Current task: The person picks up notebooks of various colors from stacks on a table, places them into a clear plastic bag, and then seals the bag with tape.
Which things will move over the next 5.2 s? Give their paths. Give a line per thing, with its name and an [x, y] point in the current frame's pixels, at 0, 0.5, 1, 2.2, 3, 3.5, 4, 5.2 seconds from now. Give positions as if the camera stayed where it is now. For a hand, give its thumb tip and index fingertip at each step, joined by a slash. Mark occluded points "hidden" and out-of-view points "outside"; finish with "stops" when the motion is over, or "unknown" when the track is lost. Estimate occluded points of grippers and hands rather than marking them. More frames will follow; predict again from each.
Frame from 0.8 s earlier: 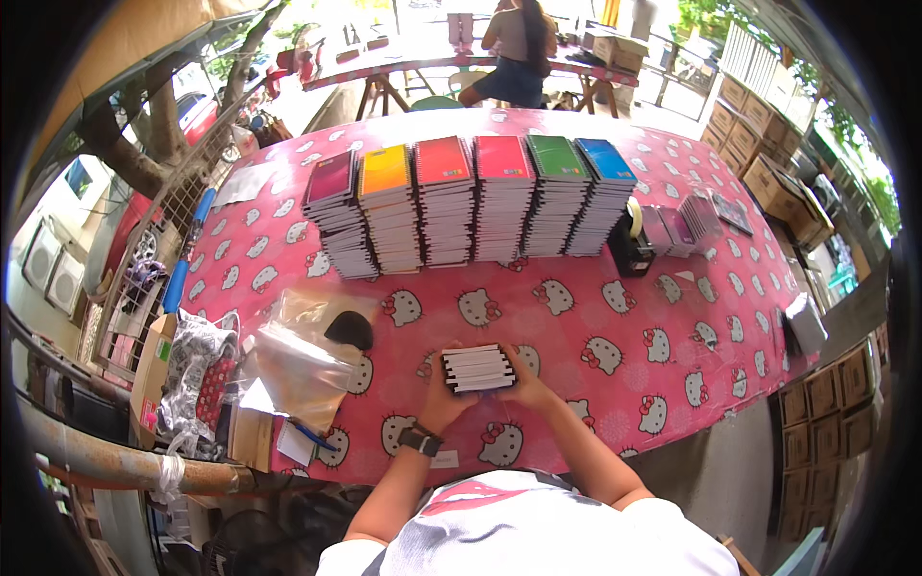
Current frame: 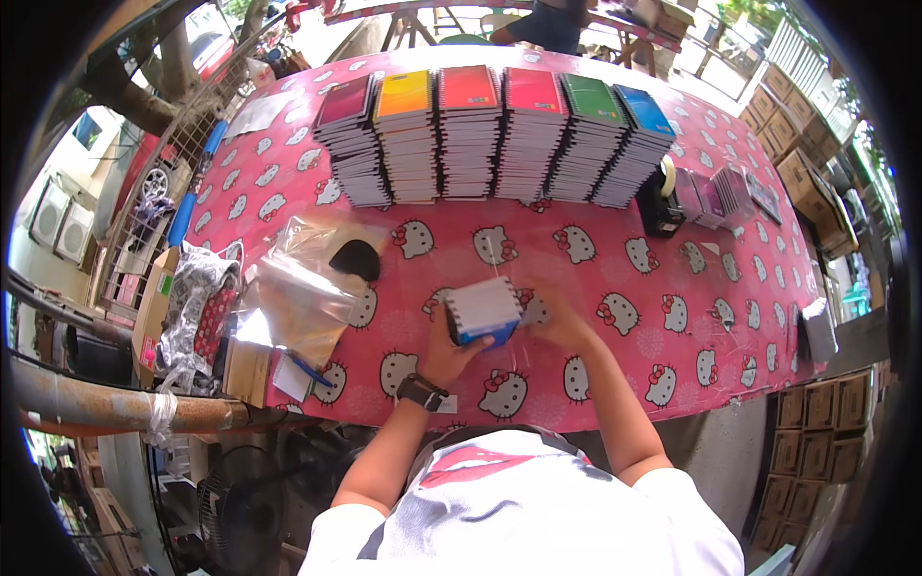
bundle of spiral notebooks with blue cover: [483, 312] [493, 293] [489, 296] [490, 300] [490, 303] [495, 303] stops
clear plastic wrapping sheet: [497, 324] [497, 324] [542, 305] [512, 288] [507, 304] [506, 304] [504, 307] [501, 283]
left hand: [489, 335]/[462, 297] [498, 282]/[488, 292] [482, 289]/[475, 282] [496, 314]/[466, 276] [469, 304]/[462, 302] [470, 304]/[445, 293] [462, 337]/[460, 321] [480, 326]/[477, 300]
right hand: [528, 320]/[530, 285] [568, 296]/[572, 287] [535, 311]/[530, 300] [505, 300]/[505, 273] [502, 317]/[498, 278] [505, 318]/[502, 280] [492, 305]/[496, 296] [506, 333]/[495, 311]

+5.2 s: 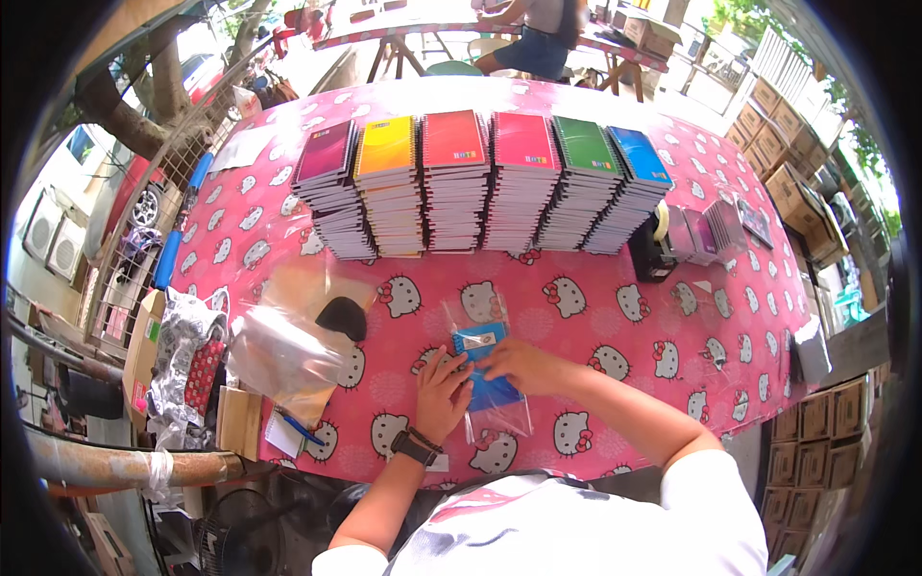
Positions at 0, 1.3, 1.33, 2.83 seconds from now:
left hand: [467, 385]/[464, 359] [495, 380]/[490, 338] [498, 379]/[492, 336] [461, 404]/[451, 367]
right hand: [494, 391]/[482, 369] [676, 252]/[677, 256] [677, 250]/[677, 257] [533, 391]/[522, 360]

